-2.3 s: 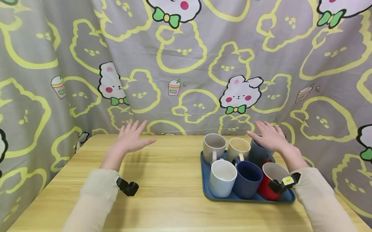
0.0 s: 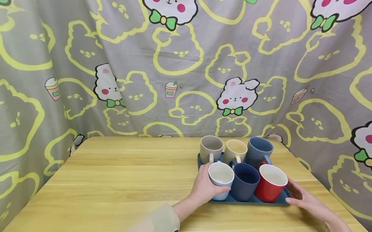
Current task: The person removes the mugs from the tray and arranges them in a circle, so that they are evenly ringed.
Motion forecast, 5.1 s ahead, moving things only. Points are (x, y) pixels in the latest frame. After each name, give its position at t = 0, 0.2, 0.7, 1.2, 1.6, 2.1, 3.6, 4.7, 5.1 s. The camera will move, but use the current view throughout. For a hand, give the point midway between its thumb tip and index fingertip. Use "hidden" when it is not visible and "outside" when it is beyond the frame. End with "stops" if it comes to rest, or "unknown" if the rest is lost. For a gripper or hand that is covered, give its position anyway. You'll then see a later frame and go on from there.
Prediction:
light blue mug: (220, 181) (221, 181) (220, 180) (197, 166) (163, 156) (153, 150) (149, 151) stops
left hand: (223, 176) (223, 176) (222, 174) (199, 161) (163, 151) (153, 146) (165, 140) (239, 175) (245, 176)

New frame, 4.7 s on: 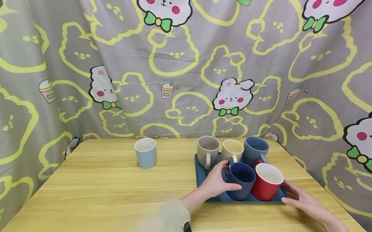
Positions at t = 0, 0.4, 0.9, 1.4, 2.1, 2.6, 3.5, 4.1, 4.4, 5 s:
navy blue mug: (241, 181) (241, 182) (241, 181) (240, 180) (228, 184) (195, 177) (131, 162) (121, 162) (122, 161) (125, 160)
left hand: (235, 175) (242, 176) (244, 176) (242, 173) (231, 176) (197, 172) (127, 156) (117, 155) (118, 155) (121, 154)

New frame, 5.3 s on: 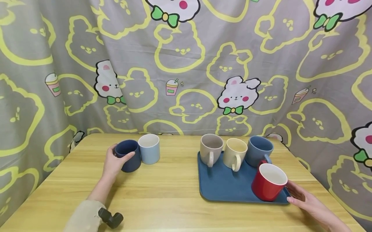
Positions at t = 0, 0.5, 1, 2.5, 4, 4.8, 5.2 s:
red mug: (269, 182) (269, 182) (269, 182) (270, 182) (269, 183) (270, 181) (251, 188)
left hand: (122, 149) (116, 141) (163, 141) (267, 174) (272, 179) (272, 174) (253, 182)

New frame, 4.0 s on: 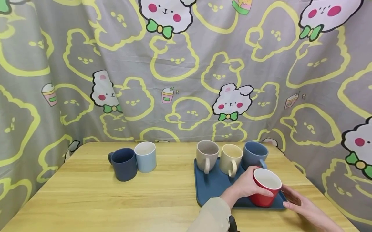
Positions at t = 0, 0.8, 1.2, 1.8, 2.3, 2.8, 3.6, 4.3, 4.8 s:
red mug: (265, 188) (265, 185) (247, 192) (197, 177) (176, 169) (171, 169) (165, 167) (162, 166) (161, 165)
left hand: (268, 182) (267, 177) (248, 185) (198, 171) (177, 162) (172, 163) (164, 162) (158, 163) (155, 163)

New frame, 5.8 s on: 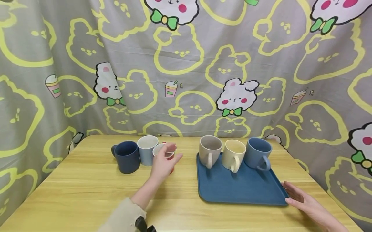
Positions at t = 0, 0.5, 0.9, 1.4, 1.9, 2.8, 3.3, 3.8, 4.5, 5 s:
grey-beige mug: (210, 151) (210, 151) (210, 151) (210, 151) (208, 151) (192, 158) (157, 164) (120, 170) (114, 175) (112, 174)
left hand: (179, 150) (204, 156) (212, 162) (215, 164) (211, 162) (186, 179) (148, 190) (112, 193) (105, 196) (102, 195)

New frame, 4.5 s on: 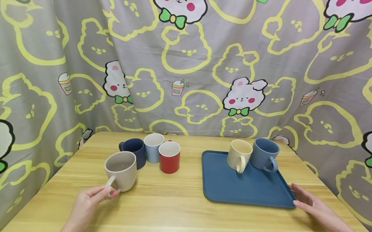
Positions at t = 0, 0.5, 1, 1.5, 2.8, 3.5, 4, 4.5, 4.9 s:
pale yellow mug: (240, 155) (240, 155) (240, 155) (240, 155) (240, 155) (239, 156) (240, 157) (238, 154) (228, 155)
left hand: (112, 191) (110, 190) (104, 182) (120, 173) (238, 162) (248, 168) (247, 169) (245, 167) (234, 170)

